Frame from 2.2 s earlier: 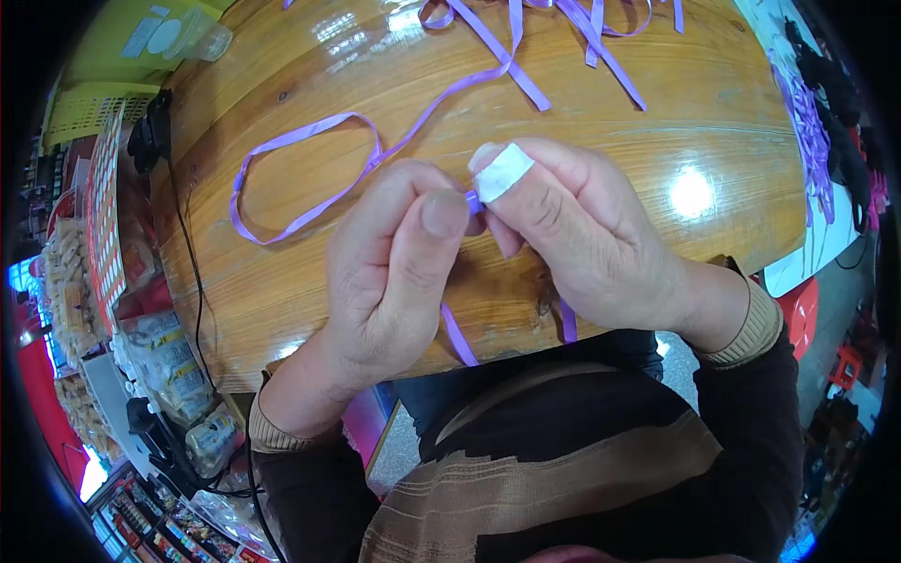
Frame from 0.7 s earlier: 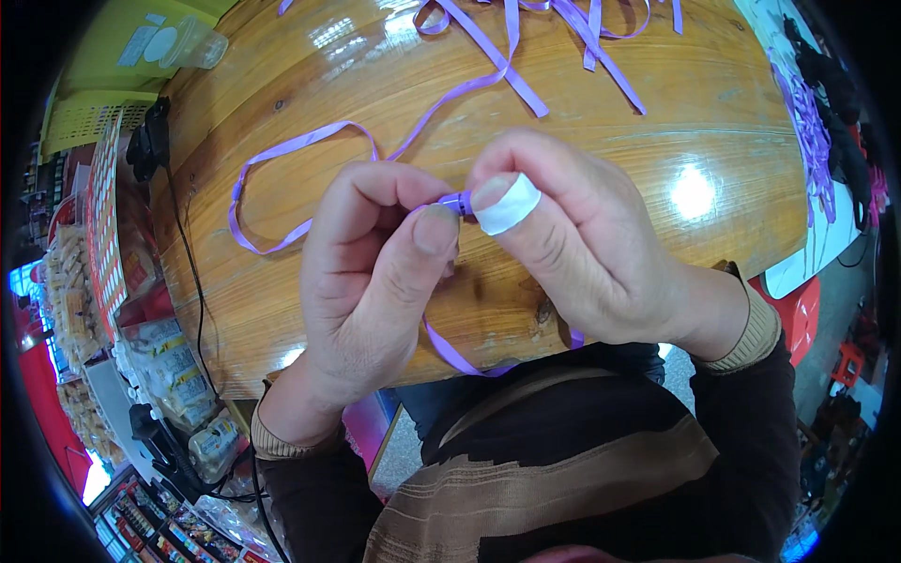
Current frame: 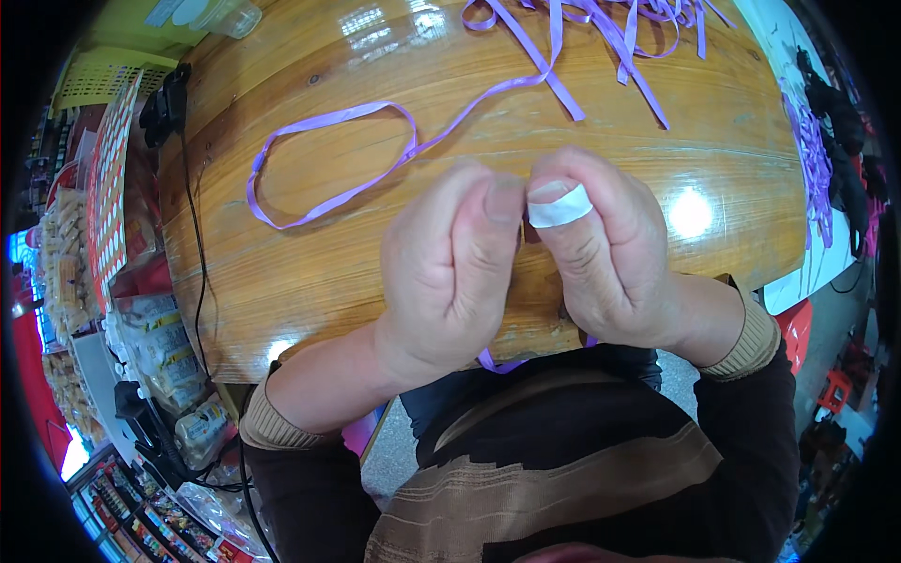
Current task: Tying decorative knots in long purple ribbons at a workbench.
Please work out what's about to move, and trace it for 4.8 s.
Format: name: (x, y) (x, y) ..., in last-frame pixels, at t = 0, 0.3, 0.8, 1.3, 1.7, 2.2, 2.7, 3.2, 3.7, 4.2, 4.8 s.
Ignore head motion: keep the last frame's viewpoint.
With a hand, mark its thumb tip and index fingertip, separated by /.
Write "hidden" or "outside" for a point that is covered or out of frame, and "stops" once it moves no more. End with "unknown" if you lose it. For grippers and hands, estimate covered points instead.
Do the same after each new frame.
purple ribbon loop with clasp: (496, 363) (533, 230) (527, 187) (504, 350) (533, 204) (529, 220) (530, 226) (531, 221) (529, 219) (617, 78) (537, 209)
left hand: (512, 193)/(514, 216) (561, 239)/(505, 236) (488, 180)/(501, 191) (524, 204)/(511, 226) (553, 235)/(499, 209) (528, 245)/(516, 193) (525, 248)/(522, 195) (516, 245)/(523, 197) (517, 239)/(516, 197) (409, 179)/(431, 104) (501, 216)/(503, 162)
right hand: (532, 206)/(526, 201) (569, 219)/(516, 232) (568, 149)/(542, 221) (546, 199)/(504, 181) (581, 161)/(537, 228) (582, 210)/(545, 208) (570, 241)/(546, 217) (567, 241)/(542, 217) (570, 224)/(544, 219) (676, 66)/(648, 89) (542, 242)/(547, 192)

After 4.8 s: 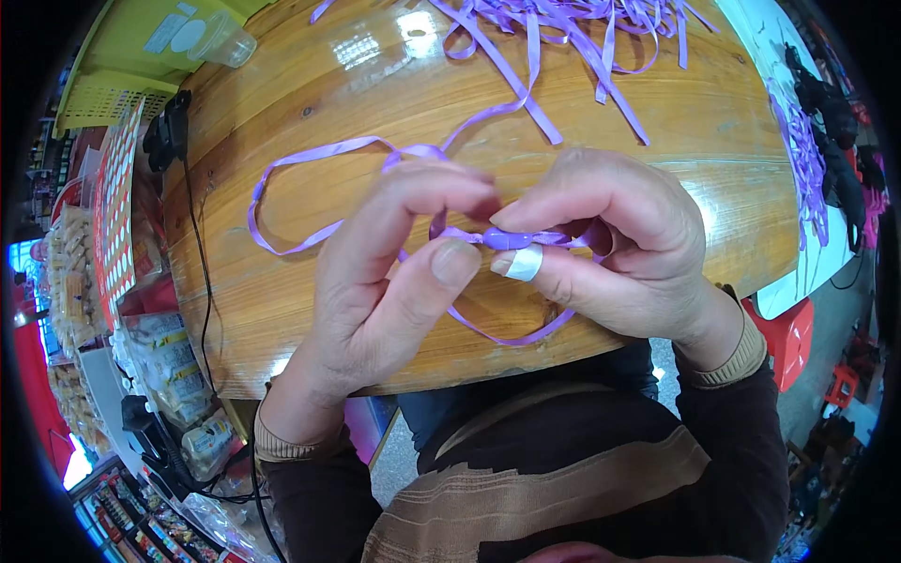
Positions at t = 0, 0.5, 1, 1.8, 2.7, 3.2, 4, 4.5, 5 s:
purple ribbon loop with clasp: (504, 239) (494, 228) (474, 217) (640, 391) (705, 427) (685, 441) (694, 381) (714, 391) (718, 401)
left hand: (468, 249)/(473, 197) (473, 248)/(481, 247) (438, 230)/(453, 227) (321, 449)/(301, 406) (309, 386)/(257, 380) (236, 385)/(240, 348) (454, 425)/(420, 357) (429, 483)/(408, 417) (364, 496)/(337, 432)
right hand: (512, 269)/(512, 224) (505, 254)/(514, 211) (529, 231)/(503, 235) (801, 310)/(787, 282) (822, 386)/(824, 364) (814, 389)/(814, 366) (838, 323)/(837, 289) (827, 298)/(825, 281) (816, 293)/(813, 281)

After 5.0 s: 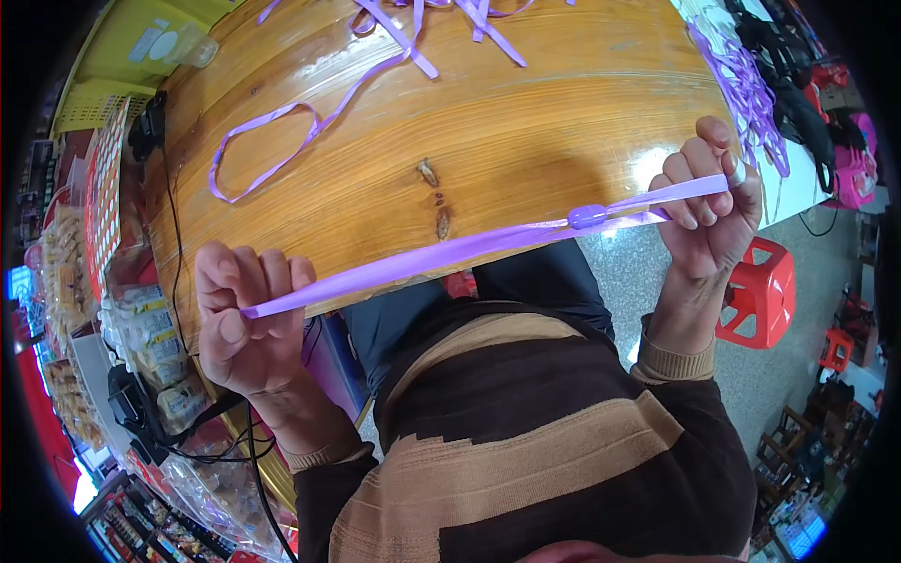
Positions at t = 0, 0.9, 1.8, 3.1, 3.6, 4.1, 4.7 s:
purple ribbon loop with clasp: (563, 224) (571, 234) (574, 242) hidden hidden hidden hidden
purple ribbon loop: (258, 122) (258, 122) (258, 122) (258, 122) (258, 122) (252, 135) (294, 56)
left hand: (234, 325)/(224, 268) (215, 302)/(210, 270) (237, 279)/(232, 242) (141, 318)/(139, 291) (227, 211)/(233, 197) (300, 149)/(305, 150) (152, 94)/(181, 79)
right hand: (731, 157)/(723, 144) (768, 193)/(751, 154) (759, 197)/(742, 171) unknown

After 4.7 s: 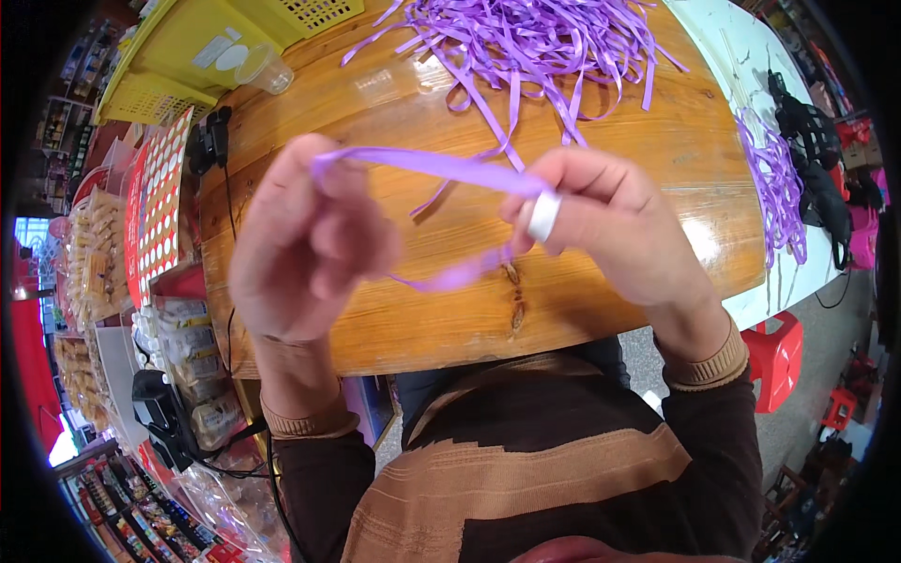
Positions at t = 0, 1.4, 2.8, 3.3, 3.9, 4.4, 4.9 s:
purple ribbon loop: (429, 165) (696, 129) hidden hidden hidden hidden hidden
long purple ribbon with clasp pieces: (486, 153) (486, 153) (458, 157) (491, 143) (443, 140) (484, 115) (479, 142)
left hand: (288, 185)/(330, 181) (383, 175)/(392, 159) (165, 249)/(173, 247) (210, 237)/(218, 221) (365, 71)/(352, 35) (273, 562)/(520, 397) (336, 340)/(356, 246)
right hand: (544, 219)/(514, 202) (786, 139)/(769, 120) (569, 128)/(558, 119) (631, 104)/(625, 80) (462, 114)/(443, 82) (507, 74)/(502, 54) (505, 105)/(501, 77)

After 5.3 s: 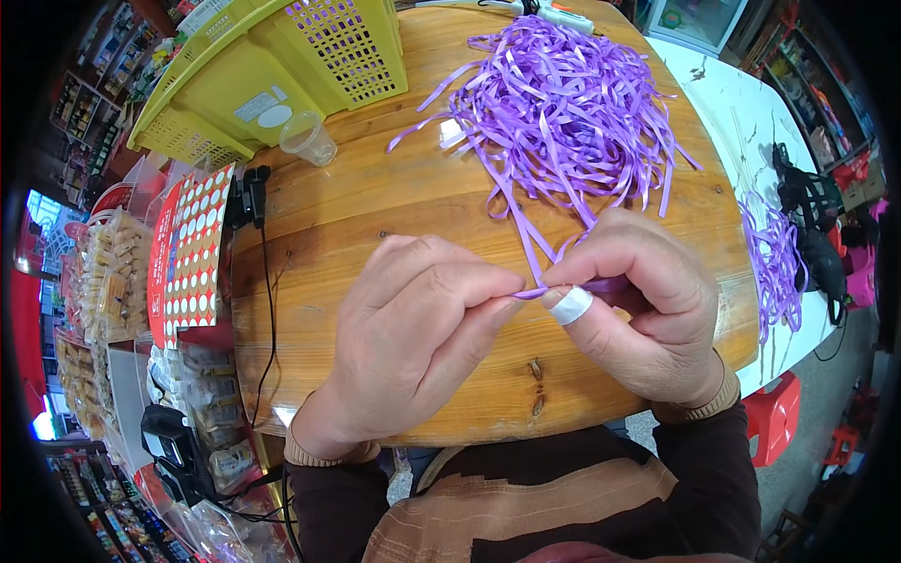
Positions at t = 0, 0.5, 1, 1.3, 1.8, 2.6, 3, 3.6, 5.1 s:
long purple ribbon with clasp pieces: (532, 293) (520, 300) (541, 309) (534, 344) (522, 329) (532, 287) (514, 274) (513, 280) (536, 283)
left hand: (510, 308)/(504, 285) (514, 309)/(508, 291) (527, 288)/(520, 295) (538, 286)/(513, 299) (527, 278)/(521, 287) (501, 255)/(489, 258) (497, 295)/(501, 284) (497, 283)/(510, 269) (523, 293)/(523, 266)
right hand: (558, 300)/(557, 284) (552, 312)/(549, 290) (550, 298)/(543, 269) (565, 288)/(566, 268) (560, 264)/(554, 236) (537, 262)/(526, 246) (543, 290)/(522, 259) (551, 278)/(520, 264) (559, 282)/(550, 269)

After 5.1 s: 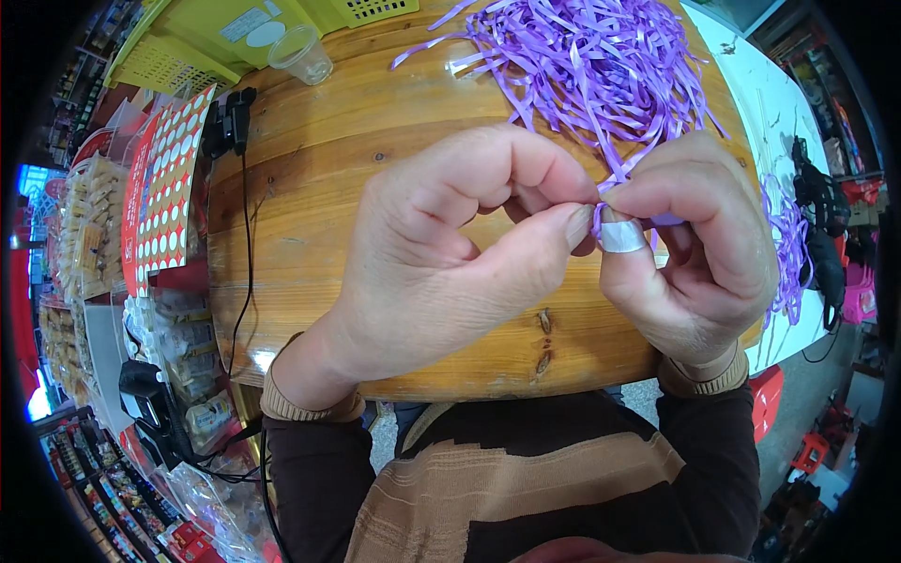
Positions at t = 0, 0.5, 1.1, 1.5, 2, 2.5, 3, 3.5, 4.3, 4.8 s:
long purple ribbon with clasp pieces: (598, 215) (580, 215) (604, 206) (574, 190) (599, 190) (578, 212) (571, 214) (597, 202) (601, 211) (605, 254)
left hand: (574, 227)/(577, 192) (553, 217)/(548, 187) (580, 220)/(572, 178) (505, 145)/(511, 121) (568, 212)/(569, 198) (555, 222)/(544, 226) (557, 227)/(545, 236) (519, 142)/(536, 184) (583, 213)/(569, 221) (574, 207)/(560, 222)
right hand: (614, 221)/(616, 200) (595, 224)/(598, 201) (612, 229)/(615, 201) (612, 217)/(614, 193) (631, 210)/(637, 198) (628, 210)/(601, 163) (603, 247)/(558, 178) (619, 226)/(614, 210) (610, 220)/(608, 192) (592, 203)/(587, 178)

